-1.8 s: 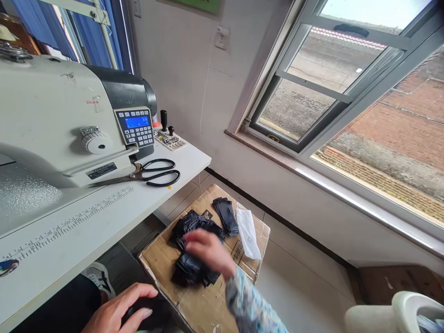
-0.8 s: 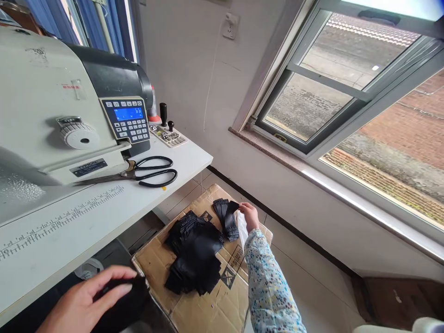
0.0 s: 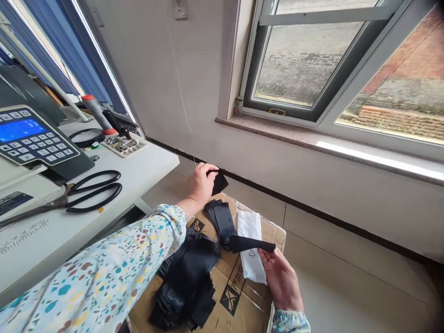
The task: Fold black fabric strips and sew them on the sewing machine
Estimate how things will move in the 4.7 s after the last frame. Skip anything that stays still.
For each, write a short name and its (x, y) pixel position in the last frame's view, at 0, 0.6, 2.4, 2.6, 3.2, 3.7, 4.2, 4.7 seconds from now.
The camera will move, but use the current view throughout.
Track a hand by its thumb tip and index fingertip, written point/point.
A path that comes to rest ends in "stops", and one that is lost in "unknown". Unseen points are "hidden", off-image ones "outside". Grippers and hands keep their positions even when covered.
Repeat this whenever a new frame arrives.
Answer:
black satin fabric strip: (219, 181) (207, 264) hidden hidden hidden hidden hidden hidden
black satin fabric strip: (253, 244) (251, 247) hidden outside hidden hidden hidden hidden
left hand: (214, 175)/(218, 174) (203, 271)/(213, 263) unknown

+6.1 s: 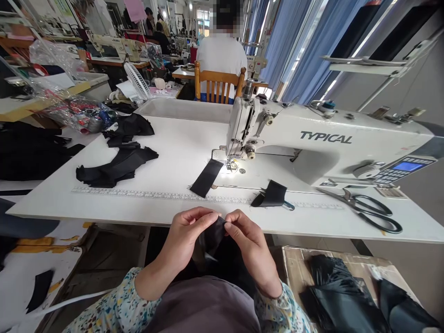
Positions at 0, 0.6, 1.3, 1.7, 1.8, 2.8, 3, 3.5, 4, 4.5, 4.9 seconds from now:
black satin fabric strip: (214, 234) (214, 233) (223, 222) (224, 224) (225, 225) (224, 225) (224, 225) (221, 225) (216, 222) (223, 225) (251, 226)
left hand: (219, 214)/(220, 216) (218, 207)/(224, 215) (219, 216)/(222, 217) (213, 217)/(223, 226) (209, 215)/(219, 219) (215, 220)/(217, 242) (218, 224)/(214, 238) (212, 221)/(211, 235) (206, 218)/(205, 233) (217, 234)/(217, 208) (236, 250)/(238, 240)
right hand: (227, 223)/(227, 229) (229, 224)/(227, 228) (237, 224)/(237, 221) (232, 224)/(223, 233) (233, 224)/(227, 234) (234, 226)/(229, 238) (233, 227)/(230, 239) (235, 224)/(227, 237) (233, 237)/(234, 227) (235, 223)/(233, 226) (269, 214)/(263, 206)

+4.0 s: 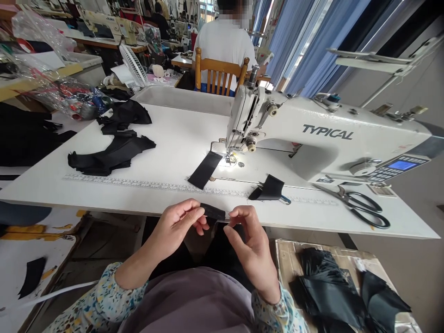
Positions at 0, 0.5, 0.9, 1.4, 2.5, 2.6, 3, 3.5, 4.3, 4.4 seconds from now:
black satin fabric strip: (214, 213) (221, 216) (249, 217) (259, 228) (256, 248) (254, 246) (243, 244) (237, 243) (244, 243) (246, 241)
left hand: (204, 208)/(202, 223) (215, 224)/(215, 198) (232, 241)/(235, 231) (240, 236)/(232, 240) (232, 237)/(239, 238) (232, 237)/(236, 236) (230, 237)/(228, 227) (229, 236)/(226, 227) (244, 241)/(246, 231) (253, 245)/(254, 240)
right hand: (230, 228)/(232, 218) (233, 214)/(232, 217) (267, 206)/(262, 198) (290, 225)/(283, 220) (285, 249)/(279, 248) (280, 249)/(275, 246) (267, 248)/(264, 243) (251, 252)/(251, 249) (250, 250)/(249, 255) (250, 250)/(248, 254)

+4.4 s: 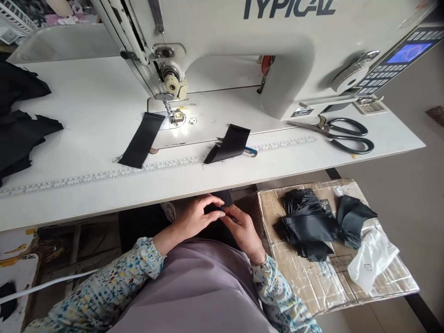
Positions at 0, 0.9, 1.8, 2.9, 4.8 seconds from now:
left hand: (221, 211)/(223, 205) (217, 203)/(216, 209) (216, 201)/(214, 206) (215, 213)/(219, 215) unknown

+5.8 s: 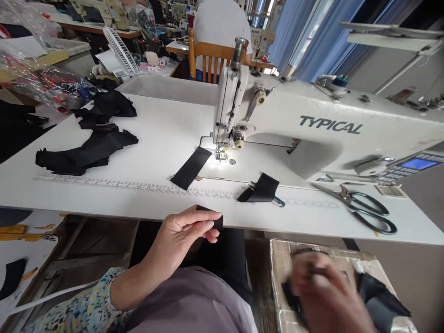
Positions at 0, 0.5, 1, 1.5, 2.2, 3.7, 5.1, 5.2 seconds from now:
black satin fabric strip: (211, 220) (180, 237) (180, 237) (181, 238) (184, 246) (198, 255) (202, 274) (200, 271)
black-handled awl: (316, 272) (202, 259) (199, 259) (200, 257) (201, 257) (210, 250) (215, 265) (213, 263)
left hand: (210, 221)/(218, 216) (180, 244)/(188, 223) (180, 242)/(187, 224) (184, 242)/(190, 226) (191, 248)/(198, 237) (197, 259)/(200, 265) (169, 256)/(179, 243) (182, 268)/(191, 245)
right hand: (289, 277)/(287, 269) (205, 268)/(198, 256) (203, 266)/(194, 255) (203, 264)/(194, 254) (203, 259)/(198, 268) (203, 256)/(201, 253) (209, 268)/(209, 283) (207, 266)/(206, 279)

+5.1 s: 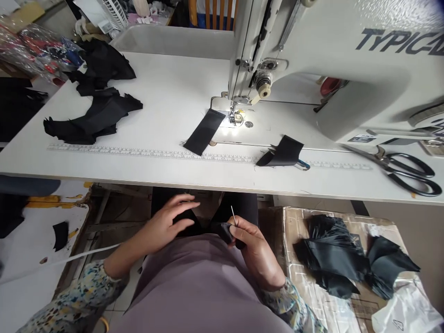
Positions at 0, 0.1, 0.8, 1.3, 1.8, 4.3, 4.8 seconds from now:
black satin fabric strip: (223, 231) (221, 229) (220, 218) (222, 219) (217, 221) hidden (175, 136)
black-handled awl: (235, 224) (234, 222) (235, 212) (231, 215) (232, 213) hidden hidden
left hand: (190, 217)/(198, 207) (204, 226)/(211, 207) (210, 214)/(217, 206) (219, 215)/(225, 218) (212, 208)/(212, 214) unknown
right hand: (230, 227)/(231, 238) (228, 225)/(228, 235) (227, 216)/(227, 225) (224, 218)/(226, 229) (224, 218)/(225, 228) (443, 120)/outside unknown

